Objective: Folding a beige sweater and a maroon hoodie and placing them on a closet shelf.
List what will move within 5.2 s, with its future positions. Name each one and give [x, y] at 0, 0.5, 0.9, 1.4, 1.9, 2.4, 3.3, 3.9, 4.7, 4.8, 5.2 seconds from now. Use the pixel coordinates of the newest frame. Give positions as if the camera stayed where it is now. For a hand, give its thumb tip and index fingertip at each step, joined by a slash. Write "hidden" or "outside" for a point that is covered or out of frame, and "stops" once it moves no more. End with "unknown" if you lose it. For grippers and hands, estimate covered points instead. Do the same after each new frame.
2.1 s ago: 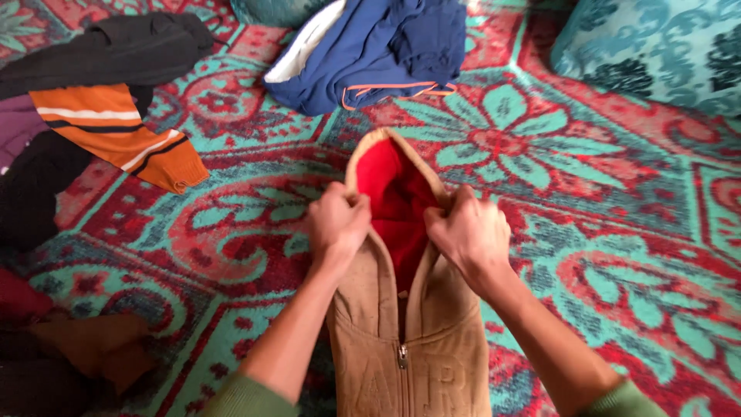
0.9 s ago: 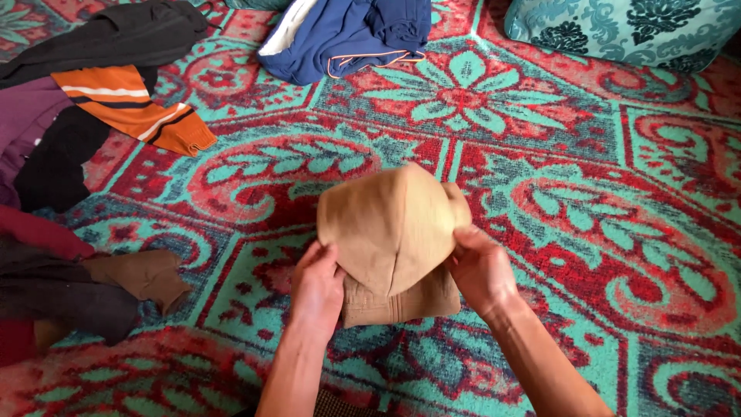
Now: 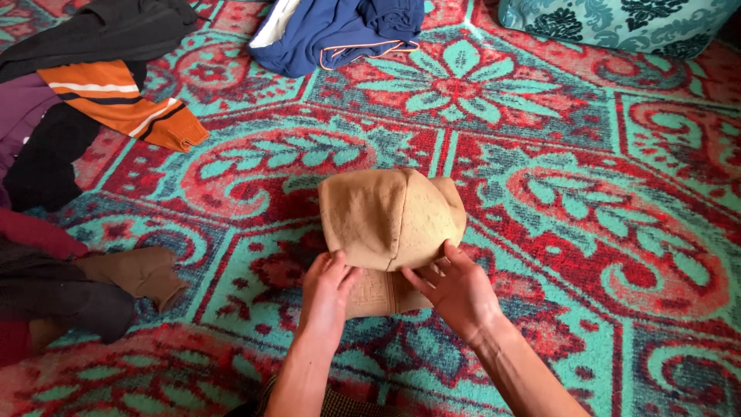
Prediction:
beige zip-up hooded sweater: [391, 241] [393, 243] [392, 236] [387, 238] [390, 239] [389, 235] [371, 232] [378, 220] [384, 233] [383, 235] [380, 238]
left hand: [342, 252]/[350, 249] [325, 209]/[341, 216] [324, 218]/[330, 218] [349, 259]/[351, 256] [349, 257]/[353, 247] [362, 223]/[351, 191] [352, 236]/[345, 224] [400, 263]/[410, 236] [385, 270]/[400, 252] [366, 234]/[370, 206] [373, 234]/[366, 206]
right hand: [446, 243]/[436, 242] [472, 198]/[449, 209] [463, 183]/[436, 188] [417, 256]/[420, 253] [449, 242]/[433, 239] [430, 207]/[425, 185] [475, 199]/[435, 195] [457, 234]/[423, 243] [423, 221]/[426, 189] [382, 227]/[373, 196] [382, 224]/[379, 196]

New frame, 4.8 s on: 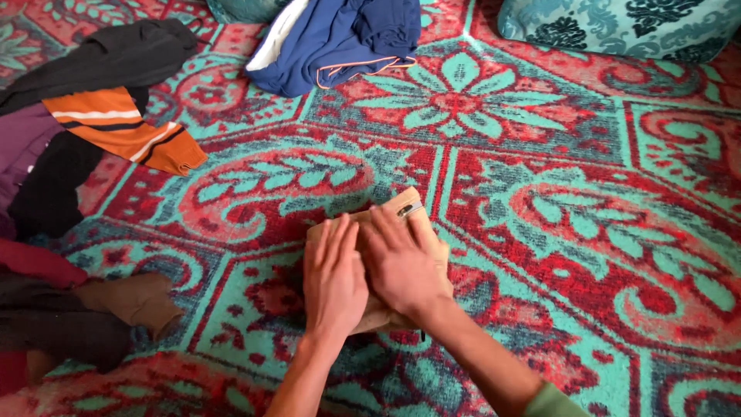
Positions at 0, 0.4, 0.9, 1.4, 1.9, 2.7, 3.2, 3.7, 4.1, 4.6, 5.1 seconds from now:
beige zip-up hooded sweater: [375, 262] [373, 263] [379, 266] [380, 271] [391, 220] hidden hidden hidden hidden hidden hidden
left hand: [357, 261]/[361, 232] [367, 259]/[360, 230] [349, 272]/[314, 275] [367, 270]/[339, 289] [346, 238]/[340, 229] unknown
right hand: [374, 254]/[364, 221] [374, 249]/[372, 220] [406, 258]/[431, 268] [418, 260]/[429, 274] [443, 207]/[443, 206] unknown

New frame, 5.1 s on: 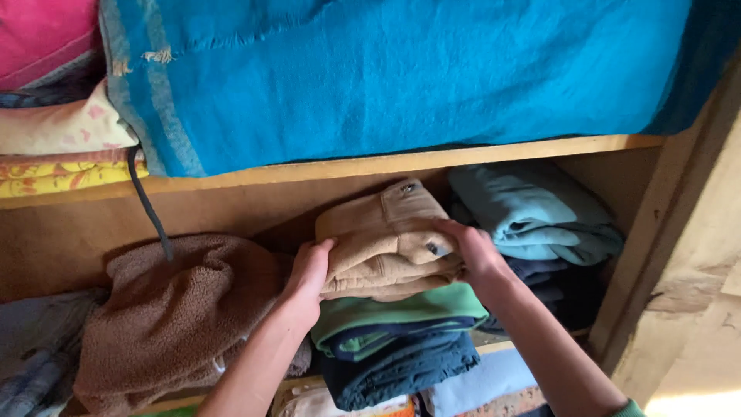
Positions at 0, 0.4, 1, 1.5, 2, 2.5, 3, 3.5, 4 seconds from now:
beige zip-up hooded sweater: [388, 243] [378, 256] [385, 256] [392, 273] hidden hidden hidden hidden hidden
left hand: [338, 238]/[329, 246] [334, 225]/[328, 215] [371, 232]/[367, 227] [235, 376]/[242, 349] outside outside outside unknown
right hand: [426, 220]/[431, 238] [401, 221]/[413, 213] [419, 233]/[418, 233] [298, 361]/[287, 334] outside outside outside unknown

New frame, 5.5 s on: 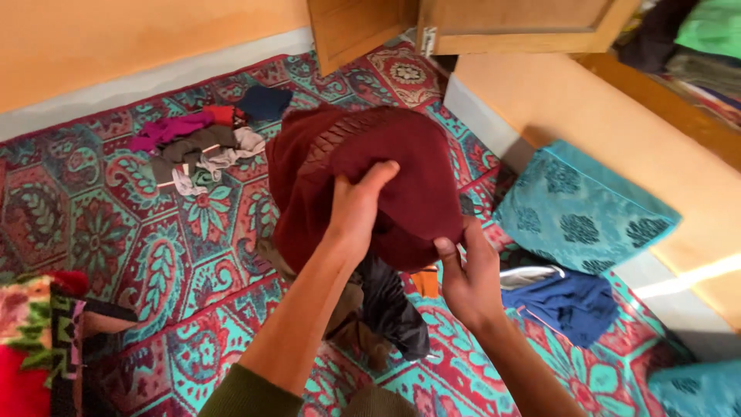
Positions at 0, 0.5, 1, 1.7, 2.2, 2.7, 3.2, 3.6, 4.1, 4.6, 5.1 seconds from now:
maroon hoodie: [365, 185] [509, 371] outside outside outside outside outside outside outside outside outside
left hand: [410, 160]/[380, 154] [448, 305]/[455, 309] [515, 380]/[486, 361] outside outside/[451, 414] [478, 406]/[478, 396] outside/[461, 400] [437, 409]/[432, 404] outside outside outside
right hand: [437, 239]/[445, 232] outside/[609, 373] outside outside outside outside outside outside outside outside outside

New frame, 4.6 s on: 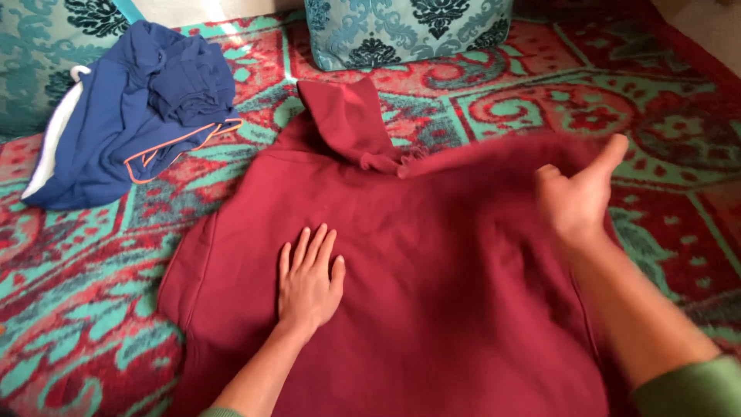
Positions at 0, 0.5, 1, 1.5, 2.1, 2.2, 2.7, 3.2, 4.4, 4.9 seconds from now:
maroon hoodie: [399, 278] [379, 241] [383, 225] [394, 261] [397, 297] [395, 305] [403, 304] [414, 334] [406, 268] [381, 268]
left hand: [339, 263]/[332, 232] [343, 165]/[334, 131] [327, 131]/[317, 102] [312, 219]/[303, 197] outside/[414, 392] outside/[423, 415] outside [337, 358]/[343, 337] [314, 193]/[307, 165] [308, 191]/[297, 163]
right hand: [541, 171]/[602, 141] [421, 215]/[436, 187] [423, 215]/[436, 186] [425, 219]/[440, 190] [459, 416]/[456, 361] outside/[447, 404] outside [475, 380]/[465, 346] [518, 188]/[540, 167] [401, 220]/[411, 186]

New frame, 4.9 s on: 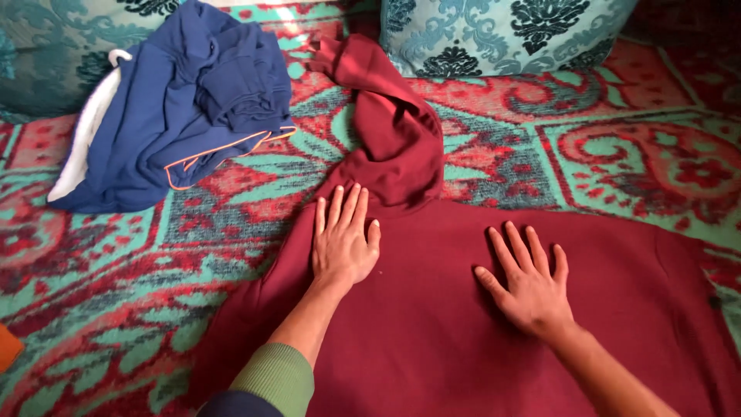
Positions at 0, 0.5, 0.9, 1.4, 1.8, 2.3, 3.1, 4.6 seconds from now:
maroon hoodie: [446, 319] [463, 308] [469, 332] [476, 356] [471, 371] [497, 402] outside outside
left hand: [376, 224]/[364, 188] [365, 224]/[344, 194] [479, 290]/[469, 250] [485, 292]/[469, 253] [479, 292]/[465, 251] outside/[511, 381] outside outside
right hand: [478, 271]/[492, 229] [487, 272]/[494, 232] [512, 275]/[514, 236] [592, 305]/[608, 272] outside outside outside outside

